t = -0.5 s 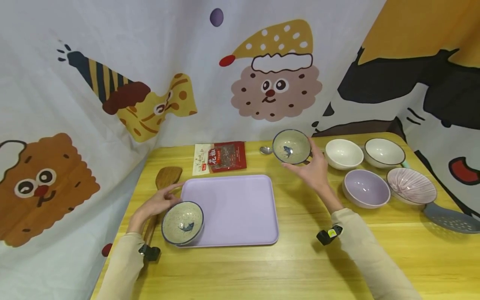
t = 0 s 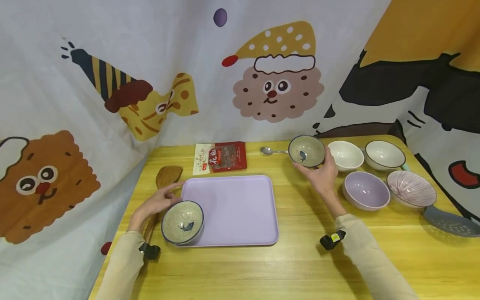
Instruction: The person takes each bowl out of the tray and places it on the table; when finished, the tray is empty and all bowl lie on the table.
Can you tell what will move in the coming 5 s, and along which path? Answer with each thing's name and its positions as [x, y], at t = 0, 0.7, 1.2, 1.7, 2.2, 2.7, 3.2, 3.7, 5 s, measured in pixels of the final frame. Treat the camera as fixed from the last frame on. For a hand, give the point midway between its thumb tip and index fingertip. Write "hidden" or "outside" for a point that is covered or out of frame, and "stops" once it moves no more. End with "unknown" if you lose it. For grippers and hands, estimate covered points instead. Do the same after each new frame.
beige bowl with blue rim and motif: [182, 223] [182, 223] [182, 223] [182, 223] [182, 223] [182, 223] [182, 223] [182, 223] [198, 218]
right hand: [311, 154] [308, 161] [307, 161] [305, 152] [267, 158] [225, 187] [199, 215] [187, 224] [202, 219]

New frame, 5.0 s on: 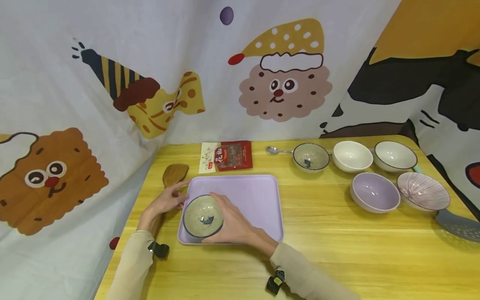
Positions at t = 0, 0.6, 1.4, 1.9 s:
beige bowl with blue rim and motif: [203, 217] [226, 214] [260, 208] [289, 201]
right hand: [206, 217] [229, 215] [263, 209] [294, 202]

